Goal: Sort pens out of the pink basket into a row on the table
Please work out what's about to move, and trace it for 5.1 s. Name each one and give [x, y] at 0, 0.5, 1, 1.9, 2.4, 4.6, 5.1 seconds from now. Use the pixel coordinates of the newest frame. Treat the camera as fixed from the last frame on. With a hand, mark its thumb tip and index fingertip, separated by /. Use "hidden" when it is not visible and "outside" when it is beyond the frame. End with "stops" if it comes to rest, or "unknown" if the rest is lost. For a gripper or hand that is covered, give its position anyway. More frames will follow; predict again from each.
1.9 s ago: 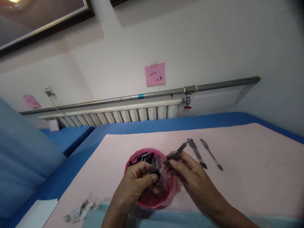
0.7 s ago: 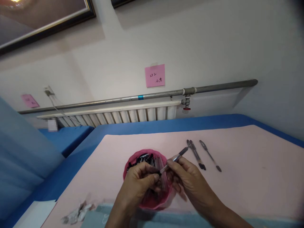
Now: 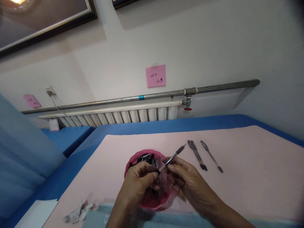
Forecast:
clear pen with black grip: [171, 158] [172, 160] [174, 159] [167, 165] stops
left hand: [161, 173]/[158, 172] [162, 175]/[159, 174] [161, 175]/[164, 177] [125, 164]/[130, 162] [127, 165]/[132, 165] [129, 167]/[133, 167] [128, 171]/[130, 170]
right hand: [165, 163]/[166, 164] [165, 162]/[167, 167] [166, 161]/[173, 171] [163, 166]/[171, 174] [163, 166]/[169, 174] stops

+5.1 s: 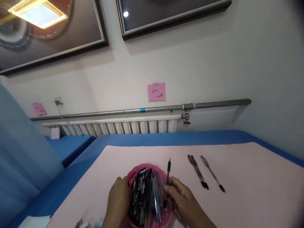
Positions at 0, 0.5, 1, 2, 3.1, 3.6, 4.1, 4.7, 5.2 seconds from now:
clear pen with black grip: [167, 182] [160, 194] [154, 206] [154, 199] [155, 203] [155, 202] [155, 202] [164, 187] [165, 186]
left hand: [126, 186]/[129, 185] [130, 168]/[130, 170] [141, 168]/[139, 171] [146, 170]/[144, 175] [146, 170]/[149, 173] [147, 170]/[149, 175] [147, 173]/[147, 176] [132, 171]/[132, 174] [135, 200]/[138, 198]
right hand: [162, 183]/[168, 192] [157, 196]/[161, 204] [154, 216]/[157, 220] [153, 207]/[157, 215] [154, 203]/[160, 216] unknown

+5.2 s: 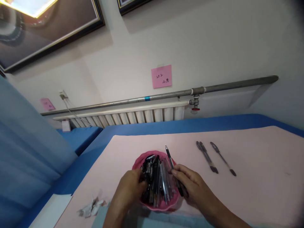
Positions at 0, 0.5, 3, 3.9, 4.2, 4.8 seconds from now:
clear pen with black grip: [174, 171] [161, 192] [216, 159] stops
left hand: [144, 184]/[147, 181] [140, 157]/[138, 155] unknown
right hand: [171, 169]/[173, 178] [162, 196]/[166, 207] [278, 209]/[264, 198] outside outside outside

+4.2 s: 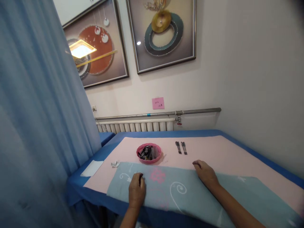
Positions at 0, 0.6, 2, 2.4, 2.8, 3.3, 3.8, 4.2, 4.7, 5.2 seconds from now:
left hand: [141, 178]/[144, 175] [141, 178]/[143, 175] [138, 146]/[138, 144] [139, 147]/[140, 147] [140, 143]/[141, 143] [143, 148]/[145, 148] [150, 149]/[150, 150] [150, 150]/[149, 151] [149, 152]/[149, 153] [147, 145]/[147, 147]

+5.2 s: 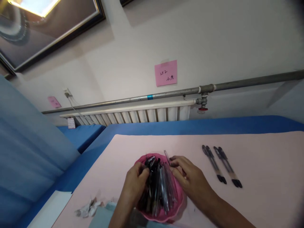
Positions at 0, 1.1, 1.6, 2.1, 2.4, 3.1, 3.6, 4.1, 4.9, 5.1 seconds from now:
clear pen with black grip: [168, 161] [154, 173] [155, 175] [159, 175] [169, 166] [170, 165] [169, 165] [170, 165] [168, 165] [167, 167]
left hand: [148, 169]/[149, 173] [137, 155]/[134, 155] [143, 158]/[141, 160] [142, 156]/[142, 156] [140, 160]/[142, 161] [146, 172]/[149, 171] [146, 170]/[150, 168] [152, 168]/[158, 166] [151, 170]/[152, 169] [155, 166]/[152, 165]

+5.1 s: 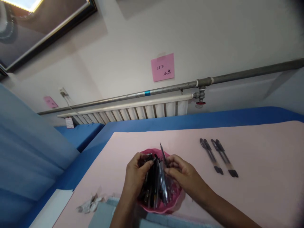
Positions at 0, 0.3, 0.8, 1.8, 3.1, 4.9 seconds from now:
clear pen with black grip: [165, 161] [163, 162] [173, 153] [178, 153] [177, 154] [179, 152]
left hand: [153, 161]/[150, 160] [150, 159]/[147, 158] [155, 161]/[153, 156] [156, 159]/[154, 159] [161, 161]/[156, 167] [171, 193]/[172, 190]
right hand: [166, 168]/[165, 166] [165, 171]/[163, 168] [168, 157]/[169, 156] [173, 153]/[173, 153] [172, 154]/[173, 157] [174, 152]/[176, 154]

